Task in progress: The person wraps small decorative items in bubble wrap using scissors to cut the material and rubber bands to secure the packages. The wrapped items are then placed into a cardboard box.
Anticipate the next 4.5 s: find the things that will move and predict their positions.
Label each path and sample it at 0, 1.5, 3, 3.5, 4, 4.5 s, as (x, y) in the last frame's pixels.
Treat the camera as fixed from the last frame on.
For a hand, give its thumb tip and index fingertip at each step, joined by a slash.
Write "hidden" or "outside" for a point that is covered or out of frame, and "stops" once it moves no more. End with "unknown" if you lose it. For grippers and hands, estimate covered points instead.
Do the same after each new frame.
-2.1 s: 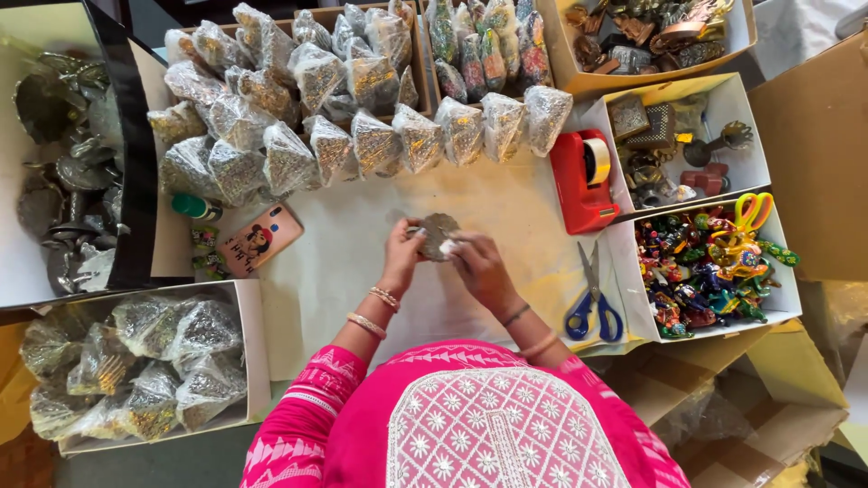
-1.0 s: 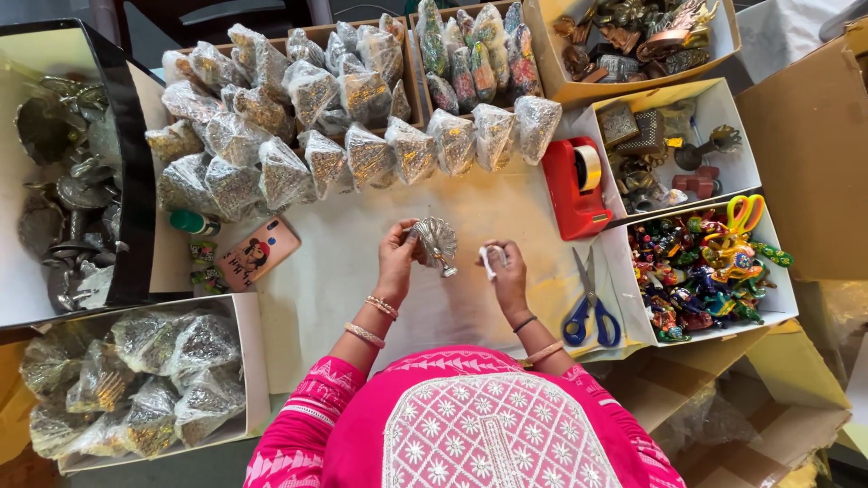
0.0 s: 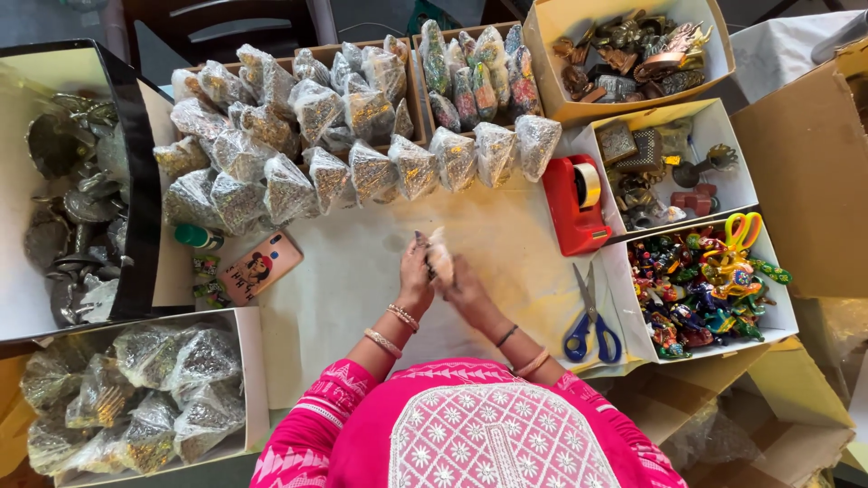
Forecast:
round metal peacock ornament: (426, 258) (429, 234) stops
small white cloth: (439, 258) (486, 256) stops
clear bubble wrap sheet: hidden hidden (689, 408) (729, 418) (786, 388) (548, 310)
left hand: (419, 236)/(432, 245) (424, 290)/(406, 260) (403, 310)/(390, 282) (395, 310)/(386, 281) (533, 320)/(537, 319) (525, 291)/(527, 289)
right hand: (442, 274)/(448, 262) (498, 297)/(511, 260) (653, 416)/(663, 415) (756, 451)/(768, 451) (765, 408)/(761, 399) (581, 346)/(608, 310)

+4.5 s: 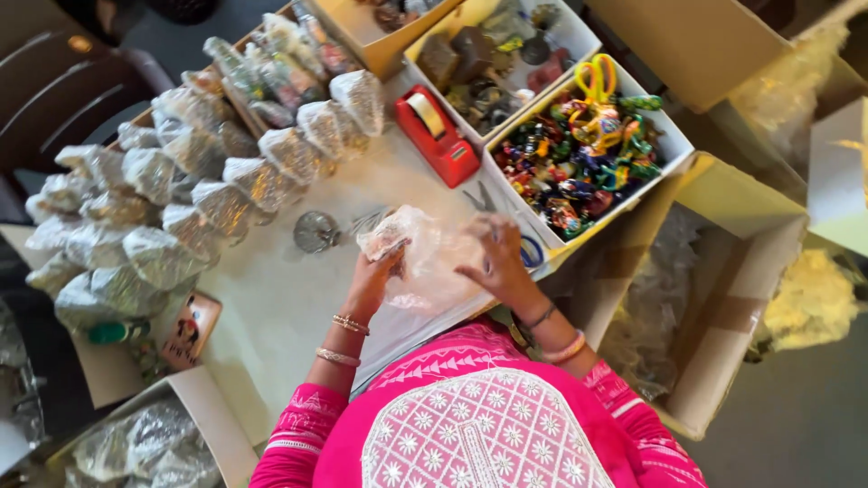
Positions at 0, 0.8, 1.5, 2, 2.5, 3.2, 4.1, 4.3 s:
clear bubble wrap sheet: (418, 258) (362, 270) (350, 272) (337, 265) (345, 277) (346, 268) (354, 229) (346, 213)
left hand: (400, 247)/(407, 244) (304, 278)/(305, 280) (354, 303)/(334, 263) (341, 280)/(327, 253) (344, 286)/(319, 256) (344, 230)/(341, 228) (332, 213)/(319, 195) (352, 257)/(343, 230)
right hand: (450, 279)/(455, 237) (393, 217)/(389, 211) (383, 210)/(380, 194) (381, 245)/(399, 231) (406, 253)/(406, 233) (390, 235)/(396, 235) (387, 210)/(397, 196) (389, 213)/(400, 188)

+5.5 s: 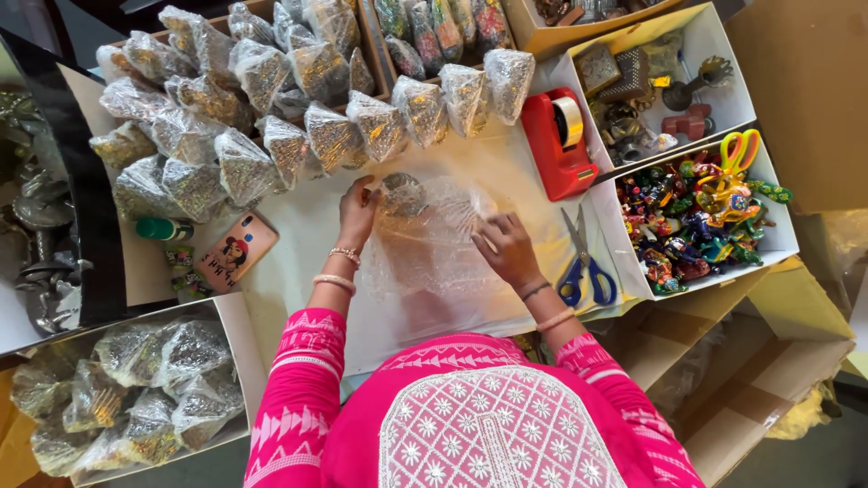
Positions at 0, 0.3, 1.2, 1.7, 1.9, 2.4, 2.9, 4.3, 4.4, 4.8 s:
clear bubble wrap sheet: (431, 230) (431, 233) (441, 227) (455, 223) (455, 221) (464, 217) (463, 215) (469, 211) stops
blue-handled scissors: (583, 258) (583, 258) (583, 258) (583, 258) (584, 257) (584, 257) (561, 307) (465, 319) stops
left hand: (380, 193)/(371, 176) (386, 189)/(379, 187) (364, 180)/(359, 181) (382, 263)/(375, 235) (388, 265)/(381, 233) (421, 275)/(419, 251) (422, 288)/(418, 259) (432, 284)/(421, 245) stops
right hand: (473, 238)/(480, 232) (470, 197)/(481, 167) (506, 160)/(518, 166) (569, 251)/(577, 244) (563, 289)/(578, 265) (569, 290)/(590, 260) (564, 332)/(560, 302) (466, 334)/(463, 334) stops

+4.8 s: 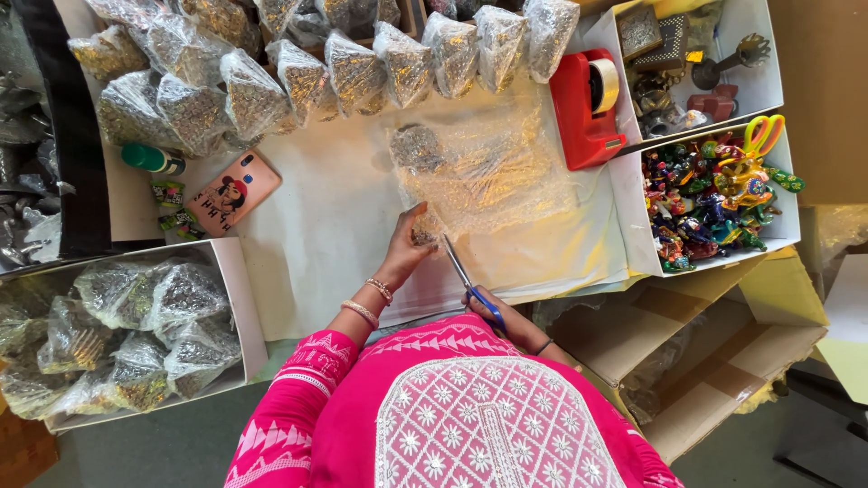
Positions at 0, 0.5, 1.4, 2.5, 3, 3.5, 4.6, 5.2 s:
blue-handled scissors: (471, 287) (468, 290) (463, 284) (458, 277) (457, 280) (453, 268) (449, 263) (447, 261)
left hand: (435, 246)/(427, 203) (435, 245)/(425, 202) (434, 247)/(424, 202) (432, 248)/(422, 203) (435, 247)/(419, 201) (438, 251)/(423, 204) (430, 238)/(413, 199) (429, 238)/(411, 198)
right hand: (471, 301)/(465, 306) (467, 306)/(473, 311) (465, 294)/(463, 302) (457, 292)/(466, 297) (460, 293)/(459, 297) (453, 280)/(460, 287) (448, 276)/(455, 282) (453, 272)/(453, 280)

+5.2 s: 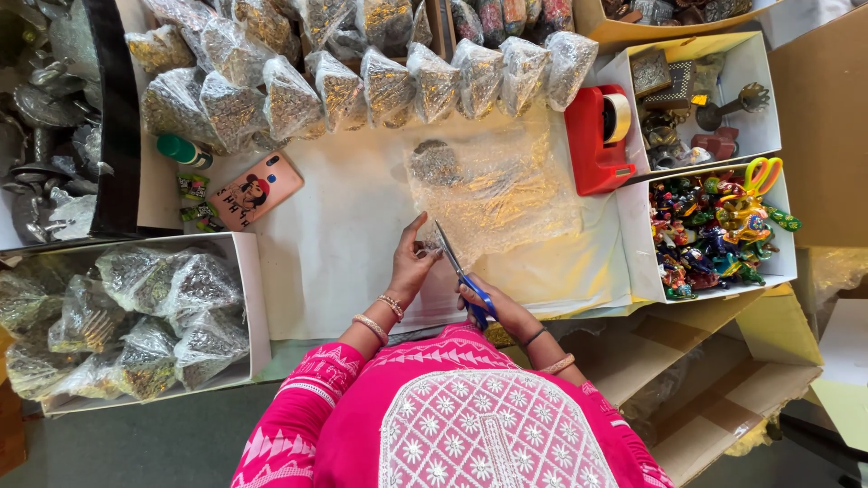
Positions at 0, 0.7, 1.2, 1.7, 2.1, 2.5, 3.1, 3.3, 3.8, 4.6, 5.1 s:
blue-handled scissors: (461, 275) (462, 277) (466, 285) (454, 263) (456, 270) (458, 267) (454, 260) (453, 260) (455, 259) (460, 272) (458, 265)
left hand: (441, 254)/(426, 214) (440, 253)/(424, 211) (440, 254)/(424, 211) (441, 258)/(425, 210) (439, 254)/(422, 205) (441, 255)/(423, 206) (444, 256)/(424, 207) (445, 257)/(426, 208) (428, 234)/(417, 207) (429, 216)/(420, 183) (430, 217)/(420, 182)
right hand: (463, 288)/(462, 297) (461, 291)/(463, 299) (468, 296)/(465, 306) (453, 276)/(455, 282) (457, 283)/(456, 291) (457, 280)/(457, 287) (450, 272)/(452, 278) (452, 269)/(451, 279) (449, 273)/(457, 276) (458, 285)/(461, 293) (456, 277)/(458, 284)

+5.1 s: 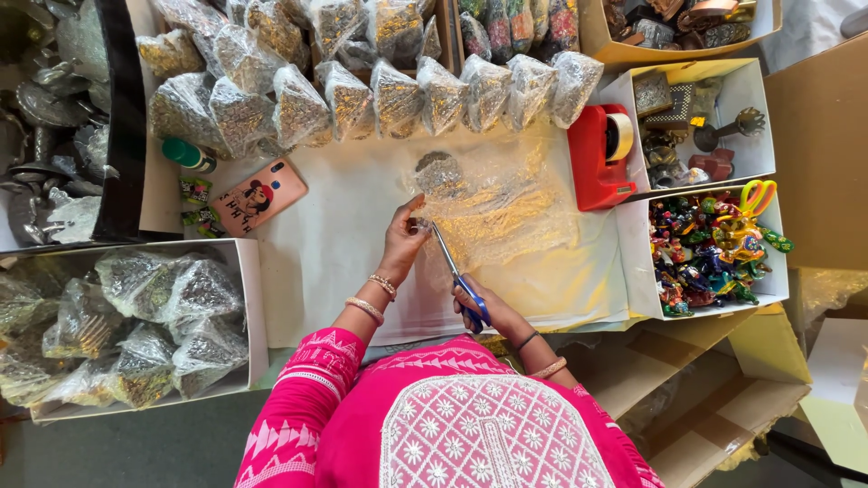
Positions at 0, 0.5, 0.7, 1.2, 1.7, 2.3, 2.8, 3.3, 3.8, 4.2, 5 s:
blue-handled scissors: (458, 278) (455, 265) (456, 266) (457, 269) (456, 261) (454, 256) (457, 258) (454, 253) (451, 250) (446, 244) (444, 236)
right hand: (456, 289)/(457, 296) (454, 280)/(454, 284) (452, 281)/(456, 285) (453, 283)/(456, 286) (454, 276)/(455, 282) (451, 271)/(453, 275) (453, 273)/(459, 277) (448, 267)/(457, 270) (452, 260)/(451, 268) (451, 253)/(444, 259) (441, 247)/(447, 254)

